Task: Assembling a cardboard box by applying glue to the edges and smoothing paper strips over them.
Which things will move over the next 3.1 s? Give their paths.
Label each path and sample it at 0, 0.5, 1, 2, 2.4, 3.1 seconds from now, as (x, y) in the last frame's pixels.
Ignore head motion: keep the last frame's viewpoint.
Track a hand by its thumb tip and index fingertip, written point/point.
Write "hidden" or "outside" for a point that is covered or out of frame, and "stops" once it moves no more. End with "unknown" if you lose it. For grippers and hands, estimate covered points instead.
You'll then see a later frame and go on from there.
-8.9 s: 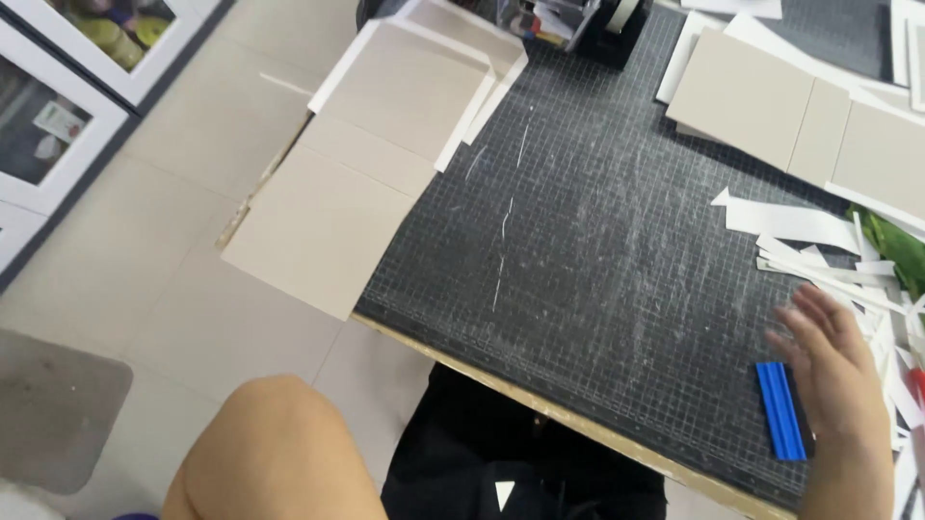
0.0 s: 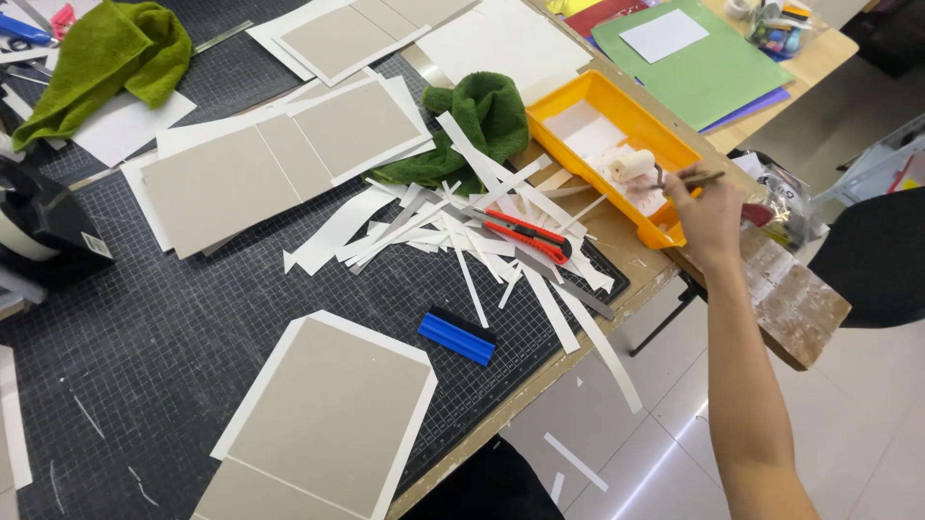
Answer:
grey cardboard cover with trimmed white paper flaps: hidden (289, 484) (275, 503) (375, 458) stops
wooden-handled glue brush: (685, 181) (671, 176) (636, 276) outside outside (580, 510)
right hand: (669, 177)/(668, 180) (672, 165)/(670, 173) (650, 247)/(636, 235) outside outside (541, 468)/(535, 466)

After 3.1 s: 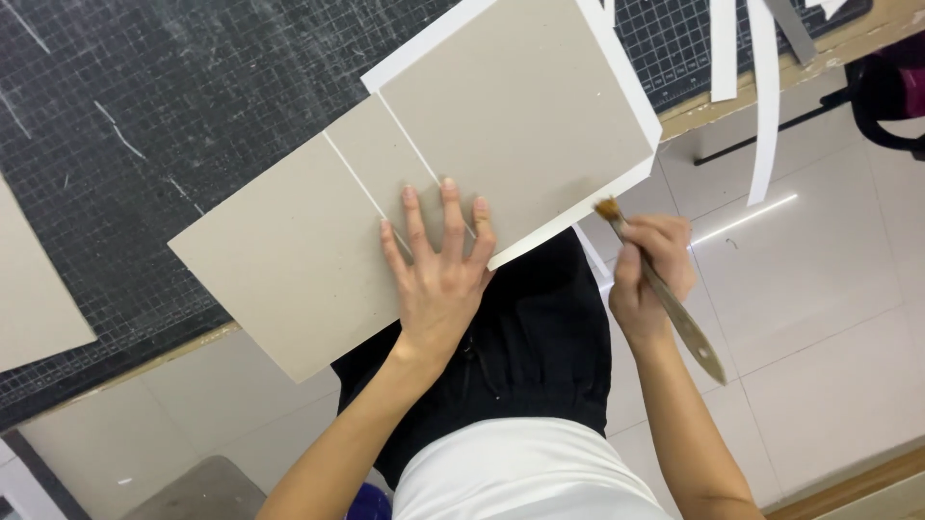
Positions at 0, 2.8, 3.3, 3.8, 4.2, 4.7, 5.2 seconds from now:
grey cardboard cover with trimmed white paper flaps: (416, 176) hidden hidden hidden (418, 195) (439, 198) (435, 198)
wooden-handled glue brush: (662, 292) (724, 282) (740, 299) (706, 310) (736, 322) (583, 383) (641, 376)
right hand: (627, 237)/(619, 234) (701, 241)/(679, 225) (712, 251)/(693, 233) (668, 259)/(673, 234) (682, 266)/(663, 248) (542, 328)/(538, 304) (583, 322)/(571, 296)

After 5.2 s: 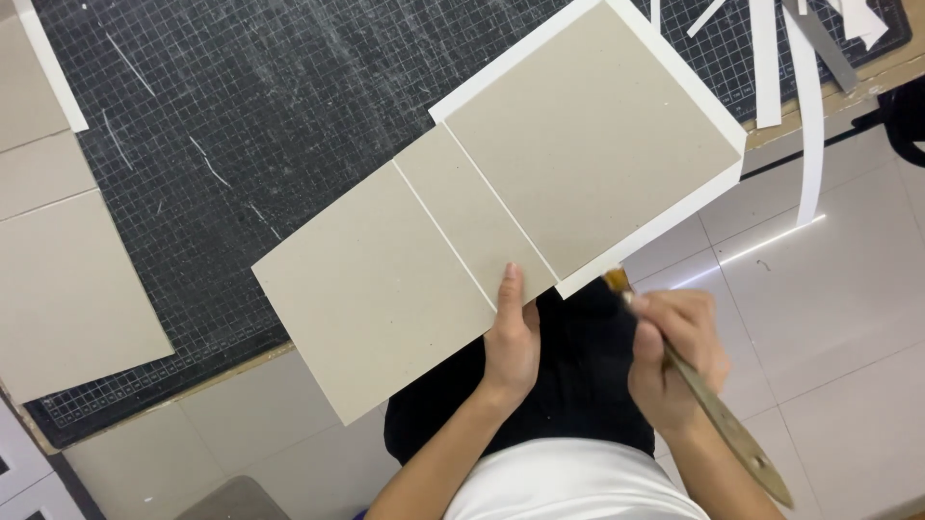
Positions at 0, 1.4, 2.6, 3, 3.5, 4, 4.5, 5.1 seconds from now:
grey cardboard cover with trimmed white paper flaps: (487, 217) (488, 212) (492, 213) (459, 212) (452, 218) (449, 227) stops
wooden-handled glue brush: (698, 387) (751, 330) (760, 326) (856, 315) (766, 303) (770, 290) (761, 301) (781, 304)
left hand: (510, 267)/(563, 260) (518, 277)/(536, 248) (526, 277)/(550, 246) (485, 281)/(514, 268) (541, 269)/(560, 198) (534, 278)/(554, 215) (548, 284)/(555, 214) (560, 277)/(555, 213)
right hand: (637, 334)/(622, 309) (700, 269)/(679, 255) (699, 281)/(673, 267) (793, 261)/(766, 259) (696, 252)/(690, 251) (696, 238)/(692, 240) (691, 241)/(683, 246) (710, 247)/(697, 252)

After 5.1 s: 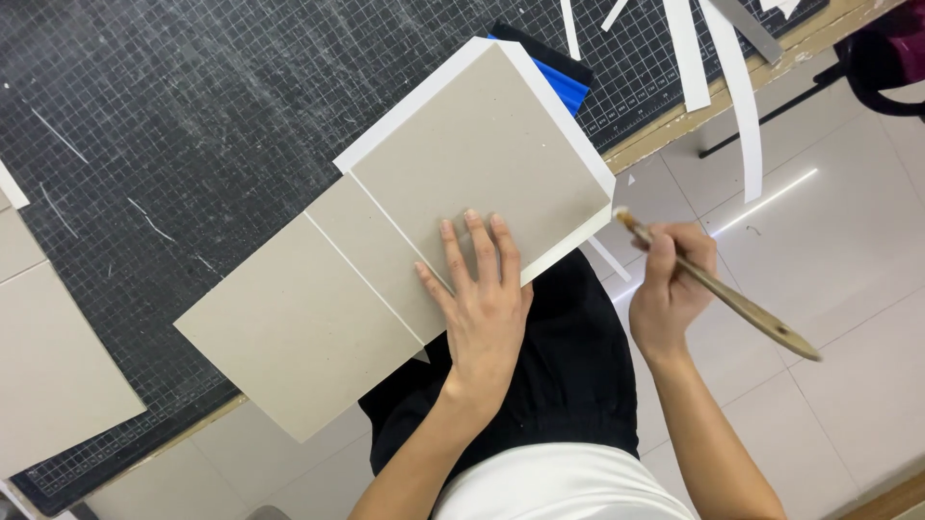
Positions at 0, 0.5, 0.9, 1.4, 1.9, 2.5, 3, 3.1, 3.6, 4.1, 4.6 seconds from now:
grey cardboard cover with trimmed white paper flaps: (393, 253) (392, 248) (396, 248) (394, 248) (395, 252) (346, 273) (353, 283) (353, 280) (143, 254) (181, 216) (181, 222)
wooden-handled glue brush: (718, 287) (676, 296) (697, 294) (721, 244) (774, 224) outside outside stops
blue plastic squeegee: (552, 72) (552, 72) (552, 72) (552, 72) (552, 72) (552, 72) (552, 72) (552, 72) (592, 26) (423, 89) (369, 68)
left hand: (518, 281)/(498, 222) (522, 282)/(498, 221) (516, 285)/(498, 222) (501, 295)/(496, 224) (514, 289)/(505, 223) (445, 348)/(447, 272) (376, 356)/(376, 300) (356, 361)/(361, 307) (138, 261)/(49, 185) (257, 169)/(20, 127) (244, 181)/(41, 157)
right hand: (655, 234)/(645, 240) (613, 250)/(609, 265) (611, 251)/(606, 264) (638, 220)/(629, 231) (701, 190)/(683, 202) outside outside (570, 65)/(556, 10) (623, 31)/outside (475, 97)/(496, 28) (399, 107)/outside

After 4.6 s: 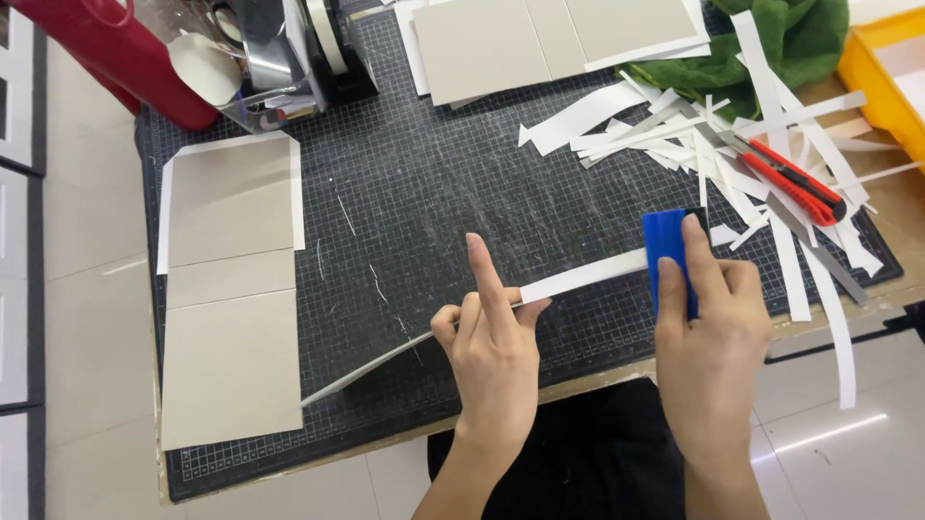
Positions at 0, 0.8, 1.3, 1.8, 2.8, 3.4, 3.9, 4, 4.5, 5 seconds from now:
grey cardboard cover with trimmed white paper flaps: (513, 300) (511, 307) (511, 306) (513, 311) (508, 308) (519, 308) (542, 303) (553, 301) (531, 294) (514, 294)
blue plastic squeegee: (675, 260) (545, 305) (775, 233) (831, 187) (743, 218) stops
left hand: (546, 288)/(478, 252) (527, 298)/(465, 261) (545, 304)/(464, 253) (542, 304)/(466, 261) (655, 273)/(687, 260) (652, 255)/(669, 259) (648, 249)/(672, 248) (632, 256)/(673, 247) (497, 296)/(509, 272) (476, 283)/(474, 291)
right hand: (645, 274)/(671, 222) (545, 314)/(552, 264) (749, 255)/(783, 210) (809, 205)/(847, 167) (683, 257)/(709, 206) (719, 248)/(707, 241) (717, 246)/(693, 240) (735, 244)/(718, 234) (729, 234)/(694, 230) (729, 229)/(693, 226)

